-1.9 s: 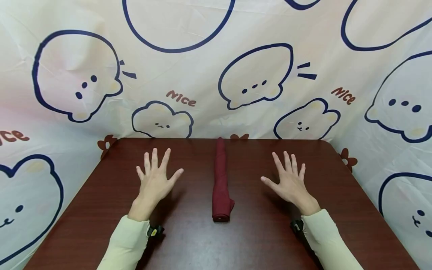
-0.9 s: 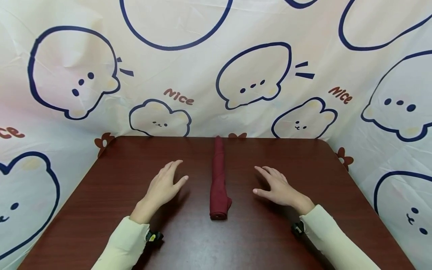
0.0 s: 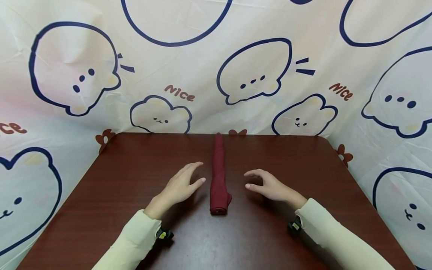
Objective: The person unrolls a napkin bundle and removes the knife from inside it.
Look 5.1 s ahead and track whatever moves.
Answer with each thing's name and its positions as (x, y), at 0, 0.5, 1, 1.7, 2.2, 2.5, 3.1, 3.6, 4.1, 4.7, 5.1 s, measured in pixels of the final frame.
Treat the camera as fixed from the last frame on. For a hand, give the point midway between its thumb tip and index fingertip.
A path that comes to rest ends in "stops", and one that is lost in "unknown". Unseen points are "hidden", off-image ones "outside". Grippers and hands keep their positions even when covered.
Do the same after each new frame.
left hand: (200, 171) (212, 178) (217, 182) (218, 183) (216, 185) (213, 185) (212, 185) (210, 184) (208, 185) (209, 185) (213, 179)
right hand: (241, 180) (231, 189) (226, 193) (225, 196) (224, 198) stops

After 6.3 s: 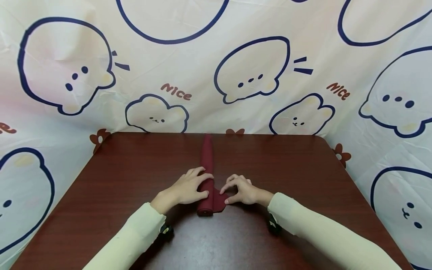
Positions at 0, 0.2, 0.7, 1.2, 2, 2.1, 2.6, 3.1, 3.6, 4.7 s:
dark red cloth napkin: (207, 183) (204, 183) (202, 183) (202, 183) (203, 183) (202, 183) (199, 183) (197, 184) stops
left hand: (206, 185) (201, 185) (195, 185) (197, 184) (207, 183) (206, 184) (199, 183) (194, 183) (189, 182) (186, 182)

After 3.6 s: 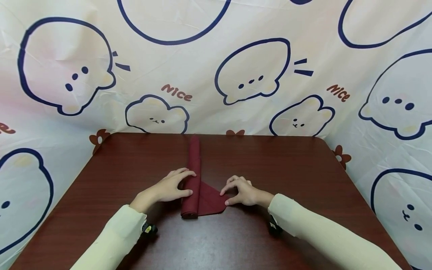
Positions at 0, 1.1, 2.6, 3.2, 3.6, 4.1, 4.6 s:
left hand: (189, 184) (187, 183) (197, 186) (192, 186) (187, 186) (182, 185) (181, 185)

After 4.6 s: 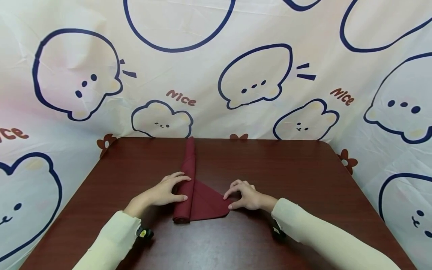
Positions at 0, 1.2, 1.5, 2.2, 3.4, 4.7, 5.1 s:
dark red cloth napkin: (194, 189) (194, 190) (193, 189) (190, 190) (187, 191) (185, 190) (181, 191)
left hand: (185, 188) (192, 190) (189, 189) (178, 188) (174, 185) (172, 189) (162, 188)

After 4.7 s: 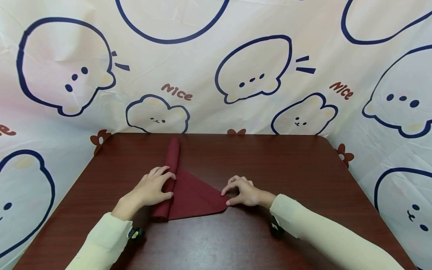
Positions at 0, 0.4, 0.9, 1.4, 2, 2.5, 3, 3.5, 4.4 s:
dark red cloth napkin: (182, 187) (178, 188) (177, 188) (177, 188) (184, 187) (201, 186) (219, 183) (225, 182) (225, 182)
left hand: (169, 186) (159, 185) (156, 186) (158, 186) (164, 184) (182, 182) (198, 179) (204, 178) (209, 175)
right hand: (220, 200) (219, 200) (219, 200) (220, 200) (225, 199) (244, 197) (259, 194) (265, 193) (266, 193)

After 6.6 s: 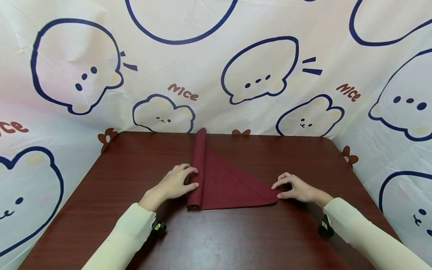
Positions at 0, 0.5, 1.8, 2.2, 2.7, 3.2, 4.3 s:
left hand: (193, 178) (205, 178) (188, 176) (182, 177) (183, 174) (188, 173) (189, 177)

